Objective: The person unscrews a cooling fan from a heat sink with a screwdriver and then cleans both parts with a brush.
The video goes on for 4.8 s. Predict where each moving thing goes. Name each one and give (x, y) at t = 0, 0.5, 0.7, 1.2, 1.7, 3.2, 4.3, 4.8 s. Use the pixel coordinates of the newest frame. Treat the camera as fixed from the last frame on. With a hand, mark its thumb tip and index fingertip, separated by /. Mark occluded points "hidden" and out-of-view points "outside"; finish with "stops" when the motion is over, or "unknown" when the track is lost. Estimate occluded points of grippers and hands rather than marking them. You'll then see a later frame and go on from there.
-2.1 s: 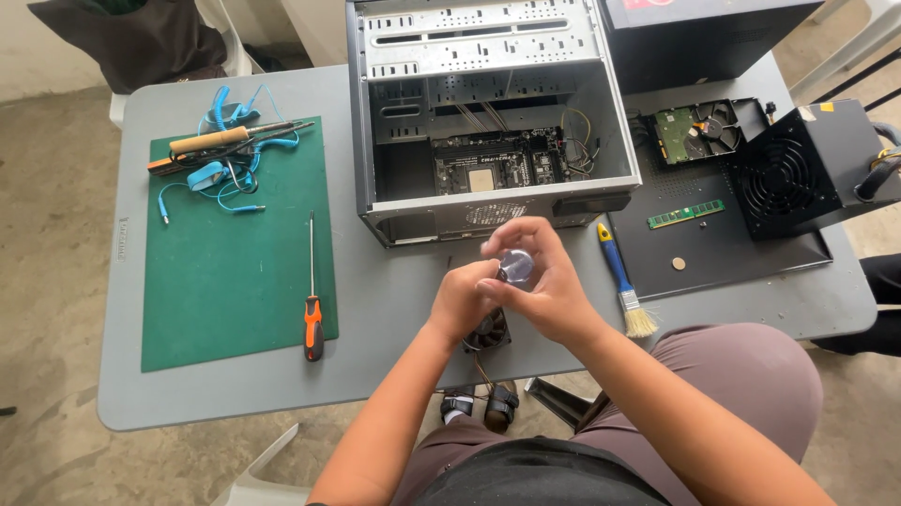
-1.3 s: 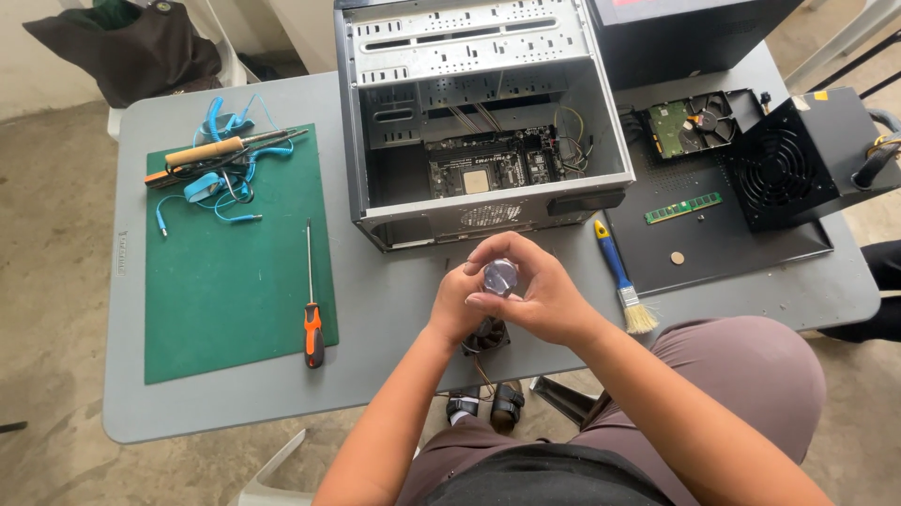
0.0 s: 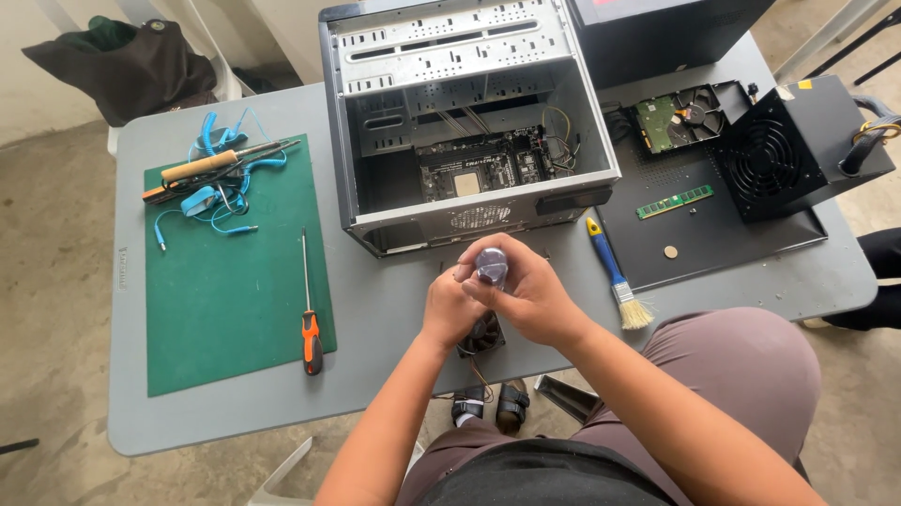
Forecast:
clear-handled screwdriver: (491, 267) (497, 263) (505, 257) (517, 278) (483, 292) (471, 259) (452, 273) (449, 270)
small black cooling fan on heat sink: (479, 330) (479, 330) (478, 327) (478, 328) (476, 330) (473, 329) (461, 318) (459, 320)
left hand: (496, 289)/(480, 284) (501, 295)/(483, 283) (498, 333)/(477, 281) (500, 357)/(478, 300) (500, 355)/(476, 304) (492, 359)/(475, 302) (486, 346)/(461, 299) (484, 346)/(464, 300)
right hand: (456, 286)/(458, 263) (466, 282)/(464, 262) (490, 268)/(490, 233) (506, 285)/(493, 285) (472, 300)/(465, 296) (492, 260)/(452, 246) (451, 287)/(439, 265) (450, 285)/(438, 263)

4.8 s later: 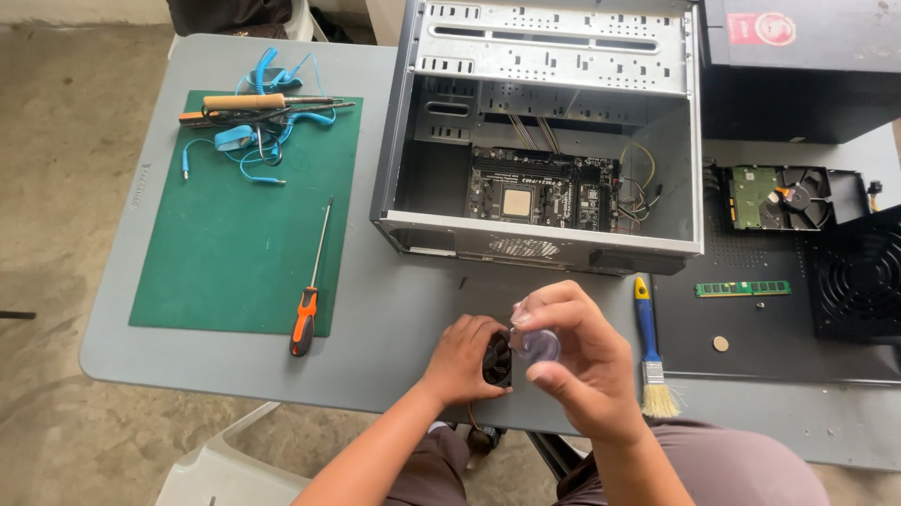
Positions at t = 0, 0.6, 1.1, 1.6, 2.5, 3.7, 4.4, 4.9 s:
clear-handled screwdriver: (536, 346) (551, 327) (561, 337) (557, 353) (536, 366) (532, 349) (563, 343) (569, 358)
right hand: (536, 370)/(522, 329) (582, 334)/(522, 301) (587, 345)/(541, 296) (535, 374)/(560, 329) (522, 387)/(540, 346) (555, 360)/(506, 337) (575, 363)/(546, 324) (602, 366)/(540, 339)

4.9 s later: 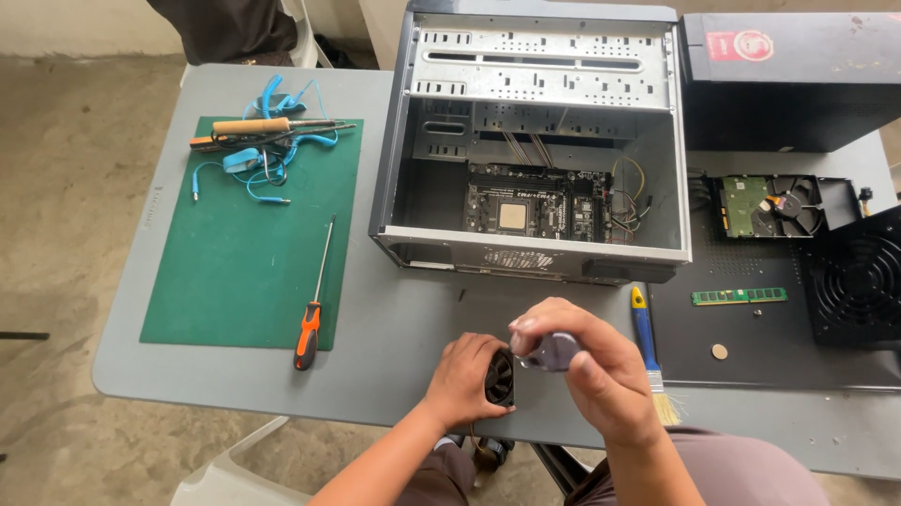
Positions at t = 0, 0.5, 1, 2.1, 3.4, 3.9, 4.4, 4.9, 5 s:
clear-handled screwdriver: (552, 353) (551, 338) (550, 350) (529, 342) (525, 336) (538, 339) (568, 324) (601, 304) (594, 305)
left hand: (509, 409)/(502, 351) (528, 365)/(528, 347) (538, 350)/(518, 342) (536, 355)/(534, 331) (510, 346)/(505, 330) (531, 348)/(515, 330) (526, 381)/(505, 322) (485, 394)/(497, 332) (486, 399)/(499, 336)
right hand: (581, 359)/(526, 337) (585, 331)/(524, 299) (521, 376)/(518, 315) (520, 373)/(520, 314) (516, 369)/(516, 321) (522, 361)/(519, 311) (540, 342)/(534, 305) (586, 310)/(572, 283) (576, 310)/(567, 284)

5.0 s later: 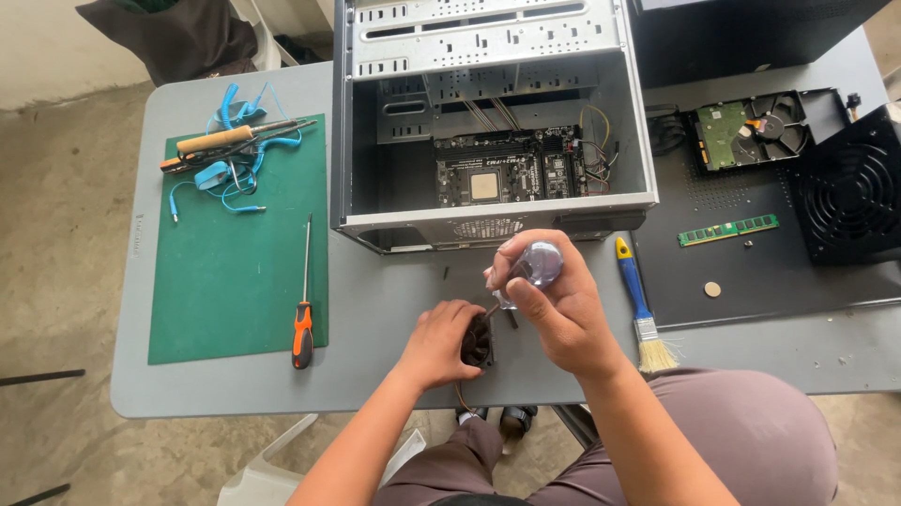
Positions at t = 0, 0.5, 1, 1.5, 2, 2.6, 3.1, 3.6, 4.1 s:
clear-handled screwdriver: (529, 273) (518, 271) (532, 275) (562, 263) (566, 261) (514, 298) (458, 323) hidden hidden
small black cooling fan on heat sink: (474, 340) (477, 343) (475, 345) (482, 338) (482, 338) (476, 339) (448, 363) (424, 386) (415, 397)
left hand: (476, 377)/(481, 313) (484, 380)/(487, 312) (485, 333)/(485, 312) (458, 295)/(454, 296) (438, 292)/(437, 293) (437, 363)/(455, 317) (481, 384)/(450, 322) (486, 392)/(464, 346) (473, 389)/(458, 337)
right hand: (511, 281)/(502, 255) (496, 284)/(490, 258) (510, 290)/(503, 262) (548, 270)/(538, 242) (552, 269)/(542, 242) (493, 311)/(481, 300) (428, 332)/(431, 314) (430, 328)/(442, 324) (377, 361)/(449, 329)

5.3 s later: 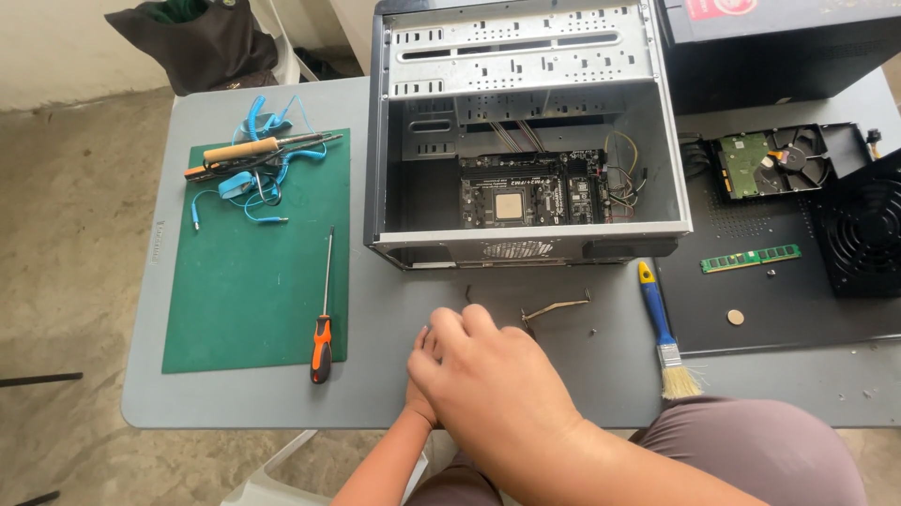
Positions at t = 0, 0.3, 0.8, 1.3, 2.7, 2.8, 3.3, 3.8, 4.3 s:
clear-handled screwdriver: hidden hidden hidden hidden (506, 375) (513, 377) (514, 372) (524, 389) (607, 380)
small black cooling fan on heat sink: hidden hidden hidden (460, 426) (507, 480) stops
left hand: (476, 412)/(465, 355) (476, 417)/(463, 358) (489, 385)/(475, 322) (491, 405)/(493, 371) (497, 378)/(479, 374) (495, 371)/(474, 373) (493, 365)/(472, 373) (501, 383)/(494, 369) (499, 347)/(498, 338)
right hand: (467, 388)/(433, 352) (408, 382)/(456, 350) (411, 385)/(453, 345) (466, 389)/(475, 370) (459, 435)/(464, 391) (459, 416)/(462, 393) (459, 412)/(463, 390) (472, 408)/(476, 386) (547, 380)/(554, 348)

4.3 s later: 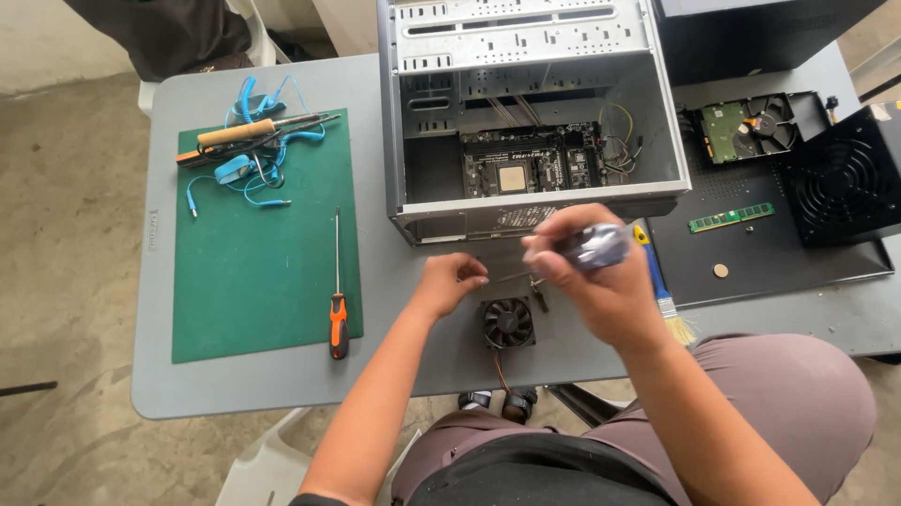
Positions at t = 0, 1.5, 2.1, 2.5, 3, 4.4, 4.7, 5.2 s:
clear-handled screwdriver: (586, 252) (522, 319) (523, 329) (506, 334) (507, 316) (504, 330) (498, 328) (490, 325)
small black cooling fan on heat sink: (507, 322) (481, 311) (487, 310) (488, 298) (488, 298) (514, 300) (496, 295) (484, 308)
left hand: (484, 282)/(483, 274) (497, 347)/(484, 283) (495, 343)/(483, 283) (412, 278)/(406, 257) (342, 264)/(334, 240) (498, 328)/(497, 271) (495, 323)/(487, 265) (498, 337)/(488, 268)
right hand: (534, 257)/(539, 233) (480, 333)/(490, 331) (477, 346)/(488, 344) (478, 350)/(496, 320) (478, 332)/(475, 310) (476, 340)/(471, 334) (511, 349)/(497, 329) (484, 364)/(496, 285)

